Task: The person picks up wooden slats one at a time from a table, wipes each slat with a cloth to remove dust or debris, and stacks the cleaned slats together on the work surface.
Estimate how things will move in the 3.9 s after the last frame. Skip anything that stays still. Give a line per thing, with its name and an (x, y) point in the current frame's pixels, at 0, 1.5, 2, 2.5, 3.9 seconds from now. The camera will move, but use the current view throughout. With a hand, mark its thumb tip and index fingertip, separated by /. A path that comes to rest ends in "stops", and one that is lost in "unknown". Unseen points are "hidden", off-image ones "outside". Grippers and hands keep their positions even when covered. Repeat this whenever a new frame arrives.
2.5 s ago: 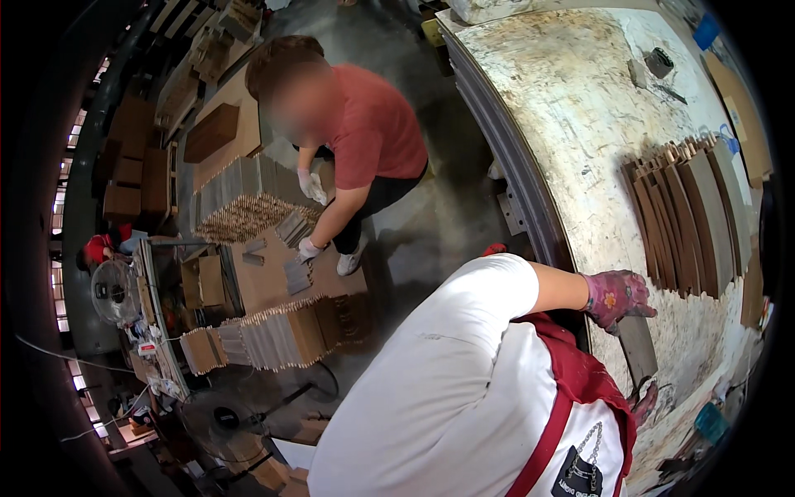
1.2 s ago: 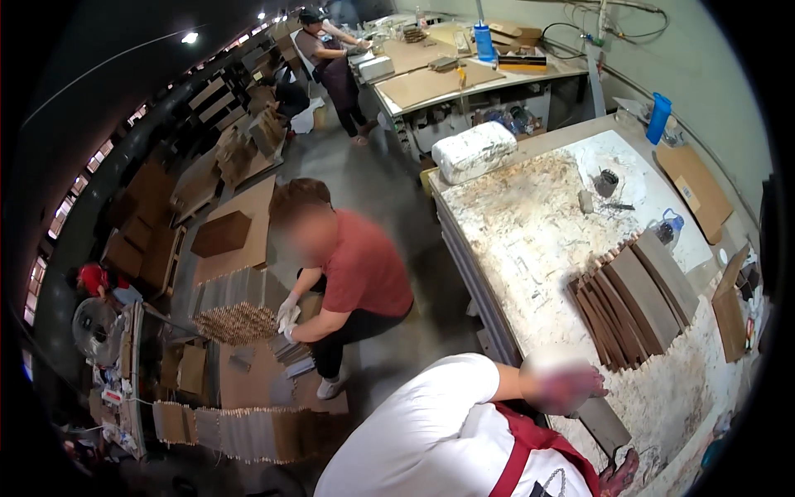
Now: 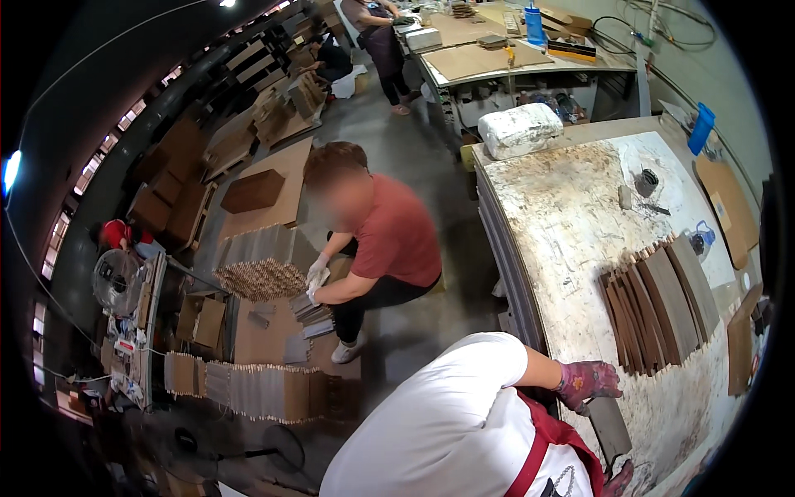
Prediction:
stained white wiping cloth: hidden (646, 456) (632, 427) (629, 391) hidden
left hand: (582, 415)/(619, 392) (578, 413)/(619, 386) (580, 414)/(619, 389) (579, 402)/(619, 387) (594, 466)/(627, 450)
right hand: (615, 467)/(631, 462) (593, 473)/(611, 453) (578, 450)/(593, 434) (580, 426)/(585, 413) (638, 475)/(652, 460)

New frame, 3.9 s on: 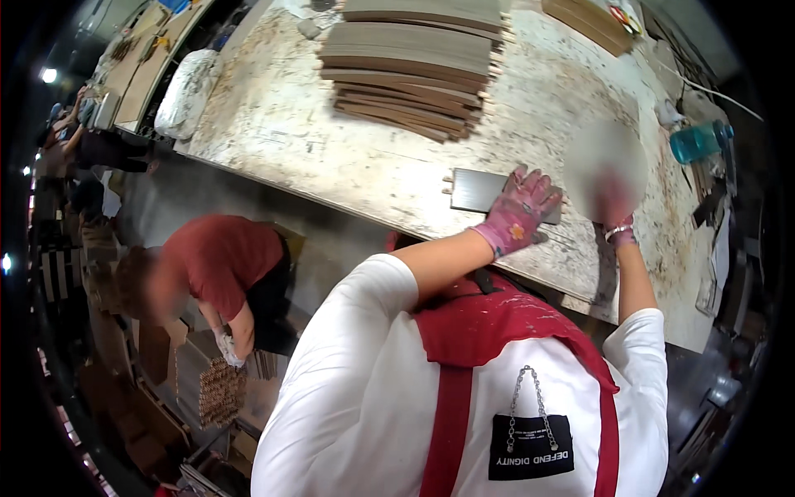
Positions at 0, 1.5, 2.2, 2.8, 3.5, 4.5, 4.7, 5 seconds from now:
gray wooden slat with dowels: (499, 195) (509, 222) (514, 217) (507, 226) (535, 227) (519, 231) (511, 229) (499, 232)
stained white wiping cloth: hidden (492, 174) (510, 153) (491, 161) (645, 225) (605, 231) (594, 204) (536, 198)
left hand: (545, 235)/(558, 193) (550, 263)/(561, 248) (557, 258)/(572, 240) (549, 260)/(566, 242) (483, 212)/(499, 170) (475, 244)/(476, 185) (459, 245)/(462, 187) (461, 242)/(466, 189)
right hand: (605, 193)/(601, 171) (509, 200)/(496, 181) (517, 167)/(513, 150) (490, 185)/(484, 162) (648, 193)/(651, 185) (587, 240)/(595, 215) (581, 212)/(590, 189) (512, 225)/(517, 208)

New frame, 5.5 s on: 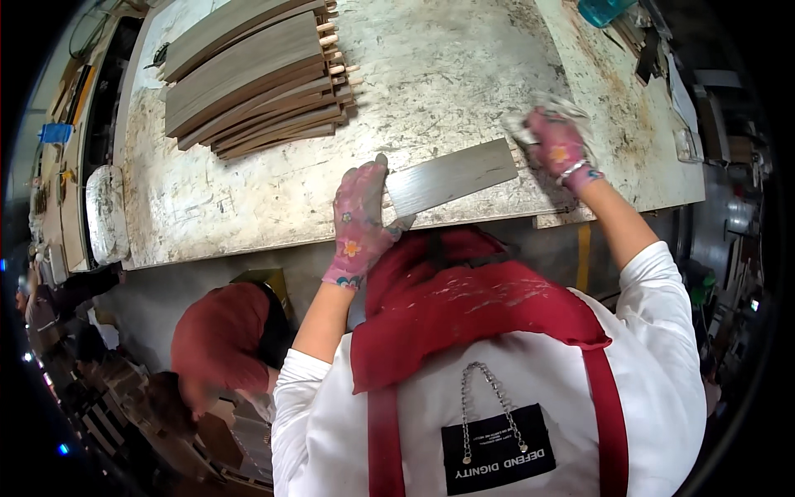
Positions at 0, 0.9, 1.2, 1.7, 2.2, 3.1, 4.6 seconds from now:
gray wooden slat with dowels: (451, 178) (459, 177) (463, 167) (454, 172) (439, 179) (434, 166) (435, 160)
stained white wiping cloth: (540, 124) (564, 158) (598, 165) (535, 110) (499, 140) (489, 135) (492, 124)
left hand: (404, 210)/(383, 162) (413, 209)/(407, 162) (419, 203)/(430, 182) (404, 195)/(432, 195) (432, 197)/(437, 189) (435, 173)/(441, 179) (425, 164)/(435, 175)
right hand: (534, 148)/(532, 119) (556, 145)/(563, 131) (604, 134)/(606, 126) (516, 119)/(517, 102) (493, 154)/(490, 126) (490, 130)/(478, 109) (485, 123)/(481, 103)

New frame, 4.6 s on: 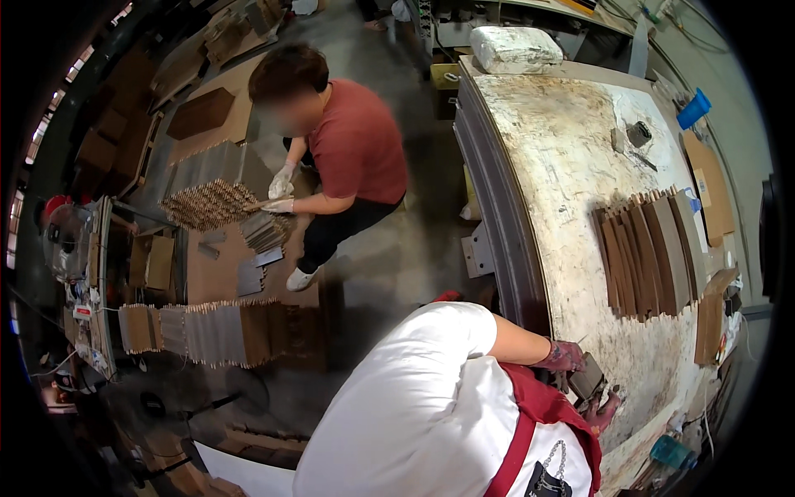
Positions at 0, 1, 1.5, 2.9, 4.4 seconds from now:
gray wooden slat with dowels: (586, 375) (584, 379) (574, 373) hidden (601, 392)
stained white wiping cloth: (596, 403) (600, 406) (593, 400) hidden (614, 367)
left hand: (585, 369)/(572, 376) (575, 373)/(574, 379) (556, 375)/(560, 375) (557, 405)/(574, 404) (564, 367)/(600, 338)
right hand: (598, 398)/(608, 392) (593, 401)/(607, 396) (580, 402)/(596, 395) (567, 378)/(576, 355) (586, 360)/(597, 354)

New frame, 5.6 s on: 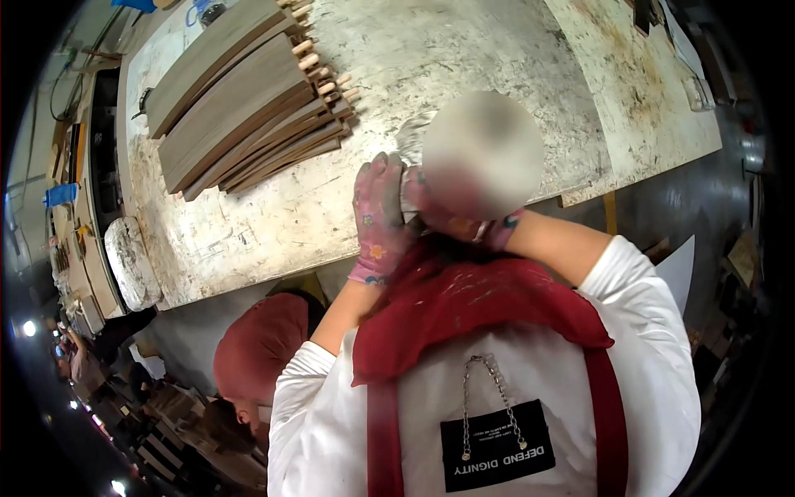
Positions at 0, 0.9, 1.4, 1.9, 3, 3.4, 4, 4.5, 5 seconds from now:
gray wooden slat with dowels: hidden (450, 166) (467, 151) (465, 156) (430, 214) (416, 214) (425, 204) (340, 218) (189, 114)
stained white wiping cloth: (416, 137) (580, 107) (577, 105) (585, 123) (585, 123) hidden hidden hidden hidden
left hand: (424, 201)/(393, 160) (435, 203)/(405, 160) (429, 205)/(401, 160) (412, 187)/(399, 163) (364, 250)/(376, 238) (360, 277)/(353, 253) (381, 251)/(375, 237) (285, 297)/(276, 229) (175, 206)/(136, 153)
right hand: (440, 187)/(433, 168) (553, 122)/(555, 105) (554, 114)/(559, 97) (529, 155)/(507, 104) (505, 171)/(475, 160) (486, 152)/(461, 134) (480, 123)/(466, 152) (453, 192)/(415, 126) (325, 64)/(295, 23)

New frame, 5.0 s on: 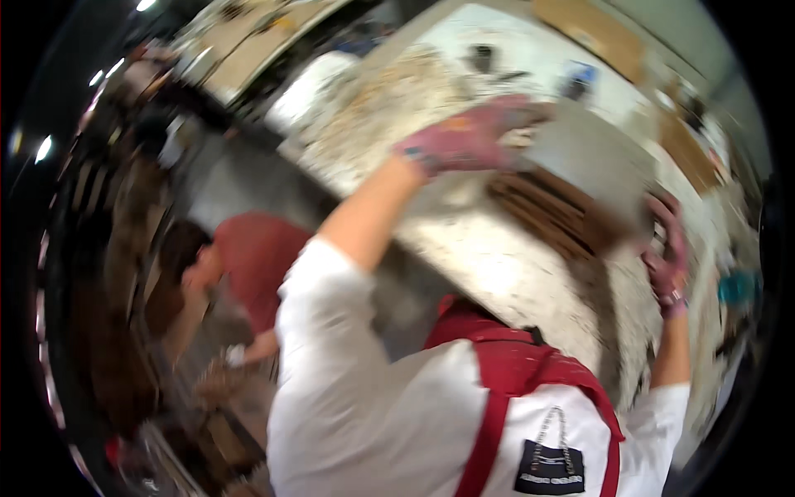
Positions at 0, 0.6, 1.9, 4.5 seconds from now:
gray wooden slat with dowels: (590, 162) (588, 181) (551, 212) (567, 182)
left hand: (524, 172)/(548, 114) (484, 246)/(480, 227) (517, 233)/(521, 222) (529, 233)/(516, 211)
right hand: (640, 242)/(649, 205) (679, 190)/(660, 189) (609, 213)/(590, 214) (574, 251)/(572, 235)

